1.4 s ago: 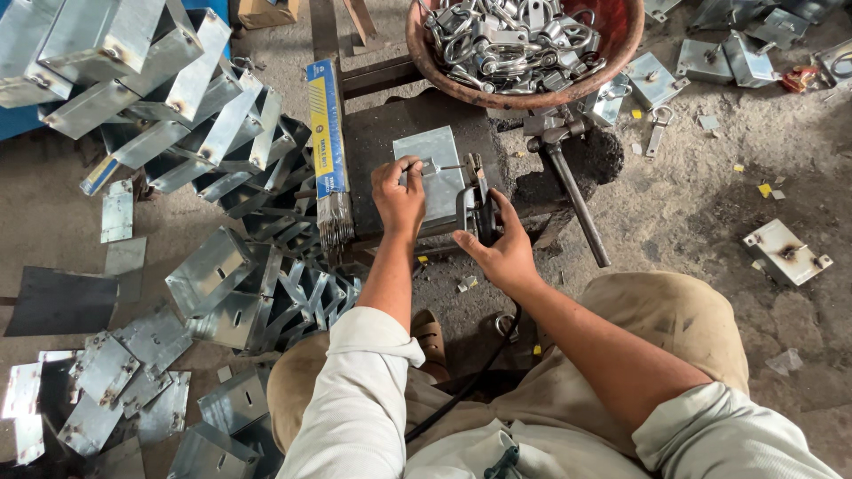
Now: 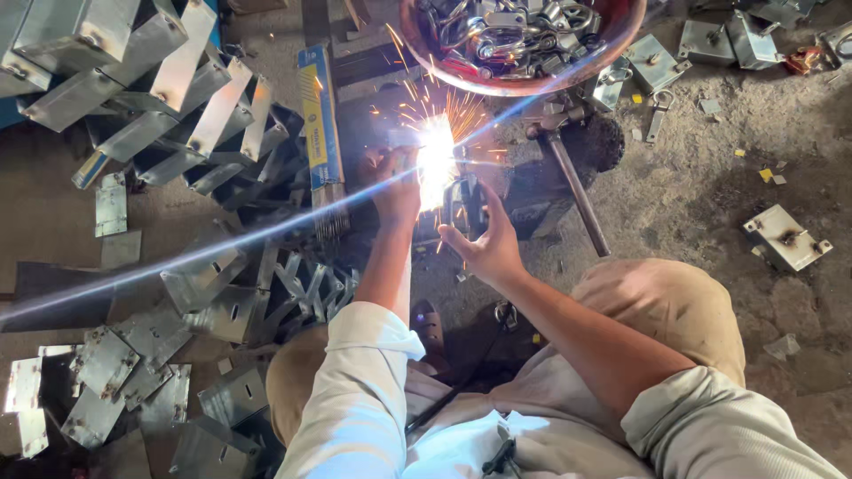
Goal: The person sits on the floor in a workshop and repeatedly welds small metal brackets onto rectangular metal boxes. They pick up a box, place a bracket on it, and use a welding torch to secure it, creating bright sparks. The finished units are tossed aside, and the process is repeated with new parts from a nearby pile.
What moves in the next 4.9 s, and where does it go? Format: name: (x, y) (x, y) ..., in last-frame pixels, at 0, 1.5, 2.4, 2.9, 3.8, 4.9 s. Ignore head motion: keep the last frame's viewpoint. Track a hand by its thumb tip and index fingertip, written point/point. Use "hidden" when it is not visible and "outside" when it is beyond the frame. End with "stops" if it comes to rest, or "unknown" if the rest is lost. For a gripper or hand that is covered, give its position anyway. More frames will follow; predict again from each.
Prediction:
black welding electrode holder: (470, 202) (547, 146) (563, 158) (489, 212) (468, 206) (472, 195)
metal box with ring bracket: (437, 170) (415, 169) (414, 166) (434, 198) (422, 182) (422, 182)
left hand: (416, 156)/(410, 153) (465, 204)/(387, 191) (377, 207)/(415, 193) (399, 241)/(368, 169) (343, 221)/(326, 202) (444, 298)/(441, 280)
right hand: (440, 232)/(481, 179) (518, 176)/(558, 132) (539, 182)/(574, 143) (471, 243)/(500, 195) (454, 243)/(483, 202) (462, 219)/(488, 172)

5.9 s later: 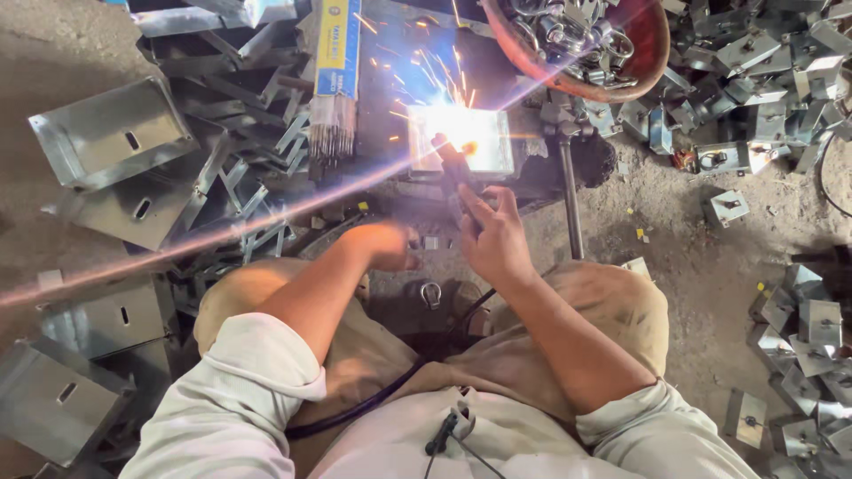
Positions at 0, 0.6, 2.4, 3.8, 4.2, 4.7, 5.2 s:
metal box with ring bracket: (461, 142) (461, 142) (451, 119) hidden hidden hidden hidden
slotted metal box: (113, 130) (113, 130) (113, 130) (113, 130) (113, 130) (162, 99) (308, 126)
steel hammer: (568, 180) (568, 180) (568, 180) (568, 180) (591, 163) (599, 156) (609, 194)
left hand: (414, 267)/(413, 246) (410, 263)/(409, 246) (437, 184)/(479, 120) (297, 230)/(273, 210) (174, 262)/(153, 251) (222, 165)/(192, 144) (249, 128)/(238, 117)
right hand: (466, 218)/(461, 185) (470, 220)/(464, 186) (617, 361)/(590, 364) (675, 253)/(660, 261) (591, 185)/(591, 199) (575, 179)/(575, 198) (620, 166)/(620, 189)

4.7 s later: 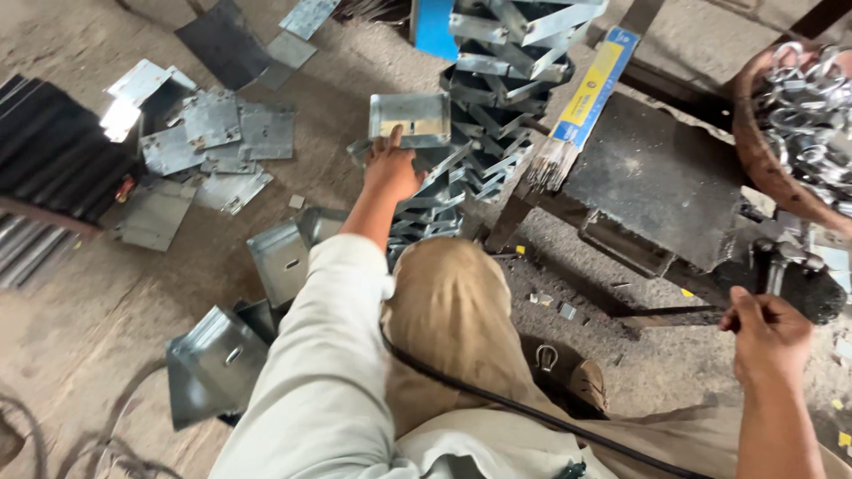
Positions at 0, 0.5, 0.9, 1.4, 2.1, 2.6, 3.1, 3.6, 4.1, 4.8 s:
slotted metal box: (410, 120) (501, 160) (637, 252) (630, 261) (628, 253) stops
metal ring bracket: hidden hidden hidden hidden (733, 223) (648, 208) (661, 257) (636, 229) (627, 229) (621, 225)
steel hammer: (775, 277) (789, 314) (796, 290) (815, 319) (815, 319) (793, 284) (768, 268) (749, 293) (807, 283) (689, 295)
left hand: (419, 176)/(406, 156) (462, 151)/(457, 142) (583, 254)/(601, 242) (734, 241)/(734, 209) (738, 240)/(715, 218) (661, 222)/(650, 210) (675, 239)/(665, 248) (656, 212)/(659, 205) (645, 206)/(641, 202) (635, 215)/(634, 209)
right hand: (737, 292)/(732, 311) (800, 294)/(793, 317) (695, 288)/(690, 306) (634, 298)/(647, 283) (679, 294)/(680, 282) (731, 301)/(742, 297) (702, 289)/(739, 276) (719, 324)/(758, 313) (770, 324)/(788, 312) (676, 353)/(691, 328)

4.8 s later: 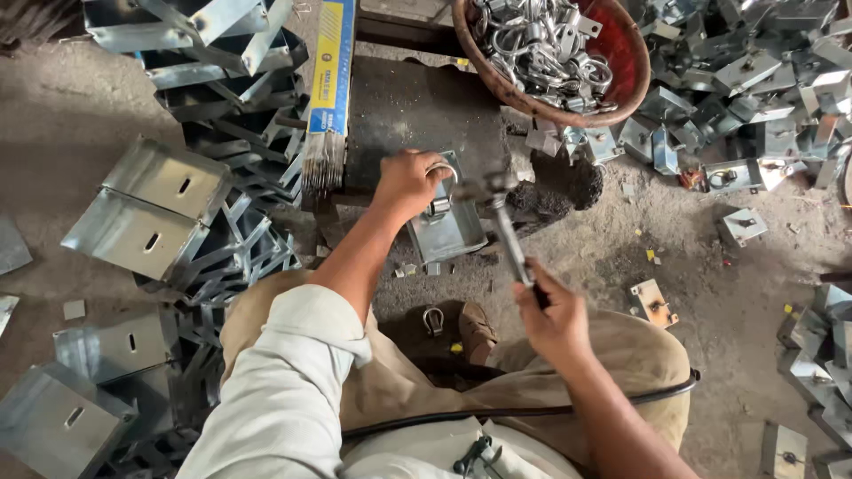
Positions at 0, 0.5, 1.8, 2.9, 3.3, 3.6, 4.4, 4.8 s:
black welding electrode holder: hidden hidden hidden (497, 215) (526, 208) (548, 215) (558, 212) (521, 213)
slotted metal box: (445, 213) (445, 221) (445, 178) (444, 165) stops
metal ring bracket: (441, 189) (442, 203) (441, 162) (448, 158) stops
steel hammer: (509, 239) (567, 216) (588, 235) stops
left hand: (448, 175)/(446, 169) (437, 182)/(433, 167) (445, 162)/(441, 151) (444, 154)/(442, 147) stops
right hand: (520, 291)/(525, 261) (566, 253)/(579, 237) (637, 367)/(619, 367) (479, 237)/(506, 210) (500, 226)/(536, 202) (524, 237)/(560, 213) (536, 237)/(567, 209) (512, 240)/(534, 206)

